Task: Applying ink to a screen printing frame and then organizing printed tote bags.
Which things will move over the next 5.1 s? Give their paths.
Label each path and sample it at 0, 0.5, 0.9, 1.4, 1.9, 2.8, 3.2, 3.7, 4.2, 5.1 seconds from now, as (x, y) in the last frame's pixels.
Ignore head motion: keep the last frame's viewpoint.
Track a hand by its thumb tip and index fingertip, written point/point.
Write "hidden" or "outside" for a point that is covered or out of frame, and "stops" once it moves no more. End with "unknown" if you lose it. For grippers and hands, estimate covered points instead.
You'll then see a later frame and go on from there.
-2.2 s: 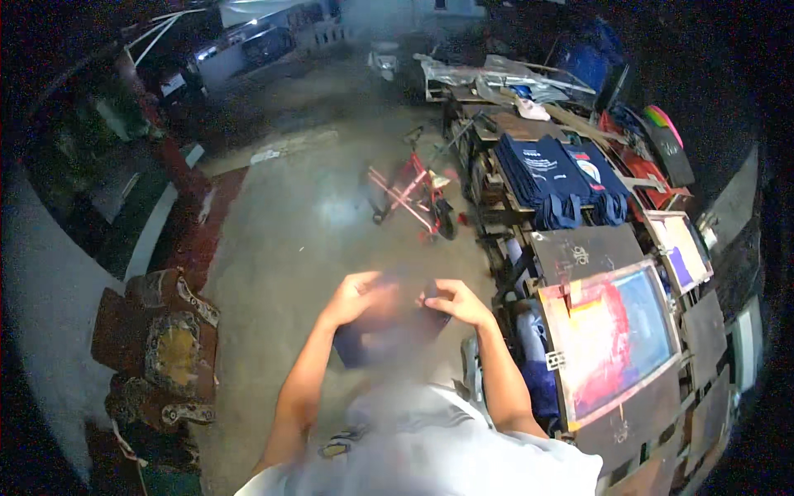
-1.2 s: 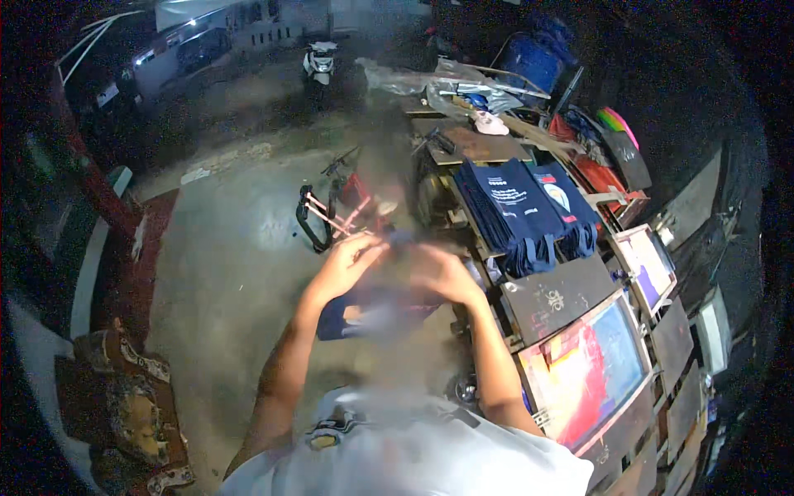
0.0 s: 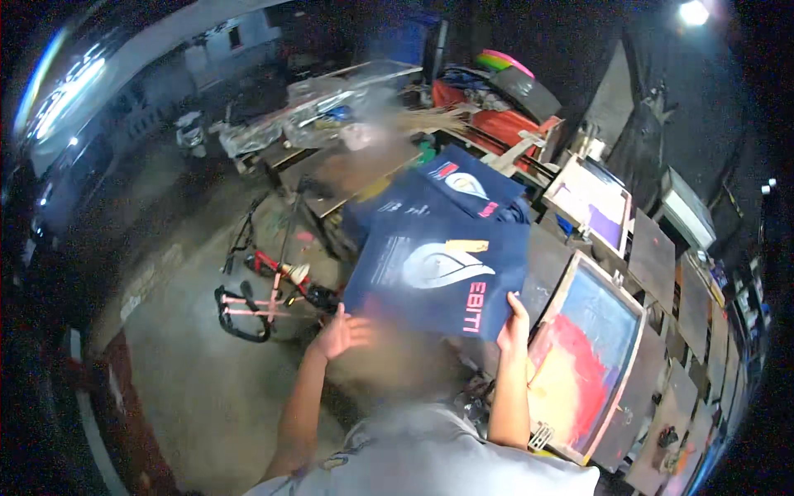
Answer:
navy printed tote bag: (437, 270) (457, 279) (437, 213) (413, 225) (417, 225) (420, 241) (416, 237) (415, 233) (406, 231) (414, 235)
left hand: (338, 303)/(367, 314) (387, 256)/(386, 258) (378, 202)/(381, 199) (360, 221)/(354, 209) (392, 221)/(395, 201) (401, 249)/(408, 225) unknown
right hand: (510, 293)/(502, 286) (524, 296)/(524, 283) (497, 263)/(498, 255) (450, 269)/(460, 272) (439, 270)/(448, 279) (497, 299)/(502, 302) (505, 292)/(503, 292) (483, 276)/(497, 283) (458, 279)/(465, 282) (464, 277)/(474, 282)

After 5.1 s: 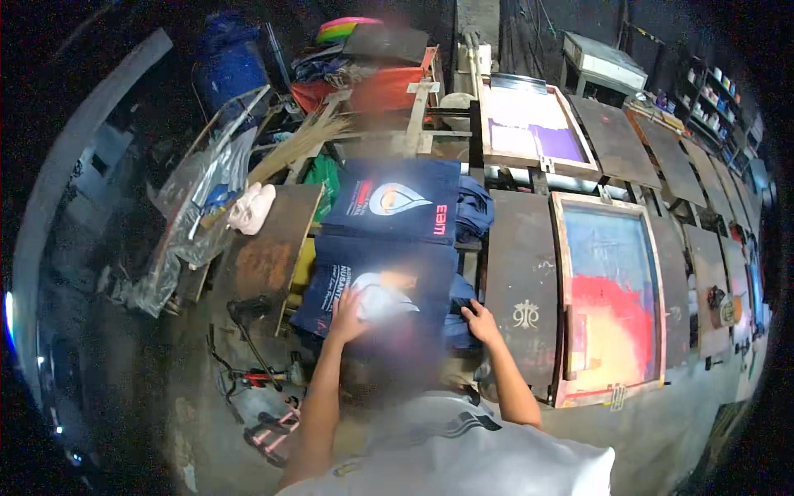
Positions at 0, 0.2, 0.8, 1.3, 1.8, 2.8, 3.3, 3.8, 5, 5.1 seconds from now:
navy printed tote bag: (382, 298) (385, 297) (388, 299) (388, 295) (384, 296) (377, 295) (385, 319) (385, 319) hidden hidden
left hand: (377, 322)/(366, 291) (379, 321)/(367, 289) (384, 321)/(370, 291) (387, 322)/(374, 292) (386, 322)/(372, 292) (373, 305)/(365, 286) outside outside unknown
right hand: (462, 308)/(472, 299) (465, 304)/(472, 298) (468, 303)/(472, 300) (485, 302)/(493, 305) (423, 314)/(448, 287) (444, 343)/(471, 315) outside outside unknown

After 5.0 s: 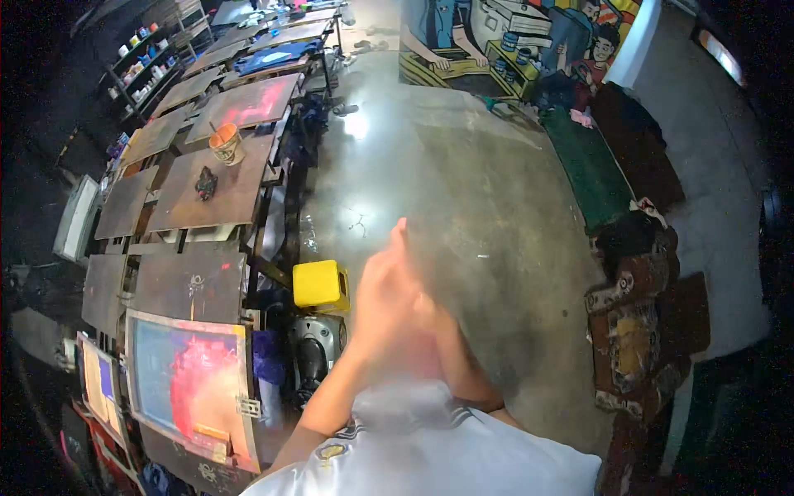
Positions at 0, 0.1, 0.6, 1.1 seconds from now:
left hand: (420, 286)/(408, 259) (423, 252)/(413, 235) (458, 165)/(450, 149) (407, 109)/(402, 109)
right hand: (388, 327)/(405, 230) (398, 298)/(410, 203) (451, 167)/(453, 129) (425, 89)/(396, 100)

